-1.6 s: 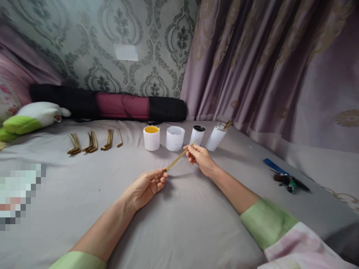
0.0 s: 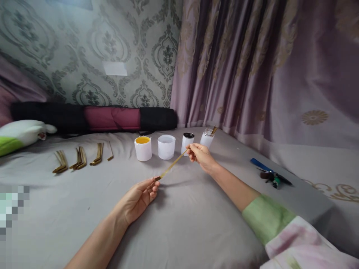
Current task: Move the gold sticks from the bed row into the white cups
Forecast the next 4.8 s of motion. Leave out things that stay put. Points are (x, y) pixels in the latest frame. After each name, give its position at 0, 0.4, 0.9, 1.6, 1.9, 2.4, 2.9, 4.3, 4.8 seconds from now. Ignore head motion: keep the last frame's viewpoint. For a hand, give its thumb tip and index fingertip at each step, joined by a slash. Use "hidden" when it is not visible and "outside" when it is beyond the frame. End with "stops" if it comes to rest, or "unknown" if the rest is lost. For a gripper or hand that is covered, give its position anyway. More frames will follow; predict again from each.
gold stick with bent tip: (173, 164) (184, 158) (207, 143) (229, 124) (231, 119) (229, 119) (222, 121) (212, 131) (212, 131)
right hand: (190, 144)/(187, 148) (201, 140)/(198, 144) (226, 127)/(223, 130) (250, 109)/(245, 111) (255, 100)/(249, 105) (253, 101)/(246, 105) (239, 104)/(233, 108) (215, 123)/(212, 126) (214, 125)/(212, 128)

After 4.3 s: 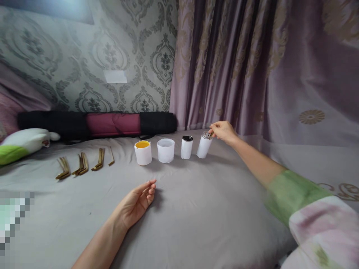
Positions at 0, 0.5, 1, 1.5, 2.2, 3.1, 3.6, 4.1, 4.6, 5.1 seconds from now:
left hand: (152, 185)/(154, 181) (152, 185)/(155, 181) (151, 184)/(154, 181) (151, 185)/(154, 180) (151, 185)/(154, 181) (149, 183)/(151, 181) (149, 182)/(151, 180) (150, 180)/(152, 179) (150, 179)/(150, 177) (131, 170)/(130, 170)
right hand: (212, 126)/(209, 129) (211, 128)/(209, 131) (212, 128)/(210, 131) (211, 130)/(209, 133) (210, 127)/(209, 130) (178, 146)/(178, 149) (158, 168)/(158, 173) (160, 170)/(159, 176) stops

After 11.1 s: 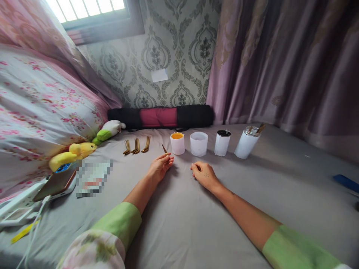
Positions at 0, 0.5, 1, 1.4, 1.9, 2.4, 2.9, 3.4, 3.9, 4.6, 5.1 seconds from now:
gold stick with bent tip: (165, 149) (165, 151) (167, 149) (171, 147) (179, 144) (188, 146) (195, 148) (195, 158) (198, 159) stops
left hand: (170, 157)/(170, 154) (173, 162)/(173, 158) (176, 165)/(176, 159) (179, 167)/(180, 161) (180, 169)/(183, 163) (182, 172)/(185, 167) (181, 173)/(185, 167) (177, 174)/(185, 168) stops

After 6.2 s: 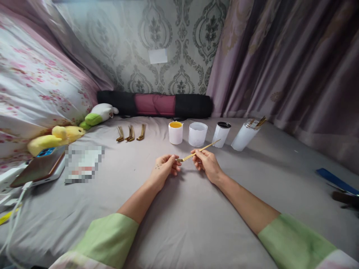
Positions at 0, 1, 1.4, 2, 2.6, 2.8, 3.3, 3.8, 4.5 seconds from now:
gold stick with bent tip: (199, 151) (201, 150) (202, 150) (200, 151) (200, 152) (200, 152) (201, 153) (202, 153) (218, 152)
left hand: (178, 155)/(180, 158) (183, 161)/(186, 161) (184, 163)/(187, 162) stops
right hand: (197, 150)/(193, 153) (198, 149)/(194, 153) (198, 149)/(194, 153) (202, 147)/(198, 150) (216, 140)/(211, 143) (219, 138)/(214, 141) (223, 137)/(218, 140) (225, 136)/(220, 141) (248, 132)/(242, 137)

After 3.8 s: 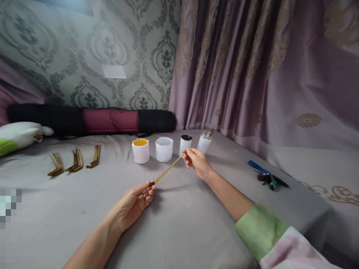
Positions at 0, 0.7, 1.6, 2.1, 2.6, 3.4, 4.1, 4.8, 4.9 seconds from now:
gold stick with bent tip: (169, 168) (183, 164) (229, 132) (231, 121) (230, 112) (220, 115) (212, 127) (209, 131) (209, 131)
left hand: (151, 185)/(155, 182) (150, 185)/(153, 181) (142, 182)/(147, 176) stops
right hand: (187, 148)/(184, 153) (203, 143)/(200, 147) (251, 111)/(247, 117) (256, 94)/(251, 103) (250, 89)/(244, 97) (233, 96)/(229, 103) (218, 114)/(215, 119) (212, 124)/(210, 128) (212, 124)/(210, 128)

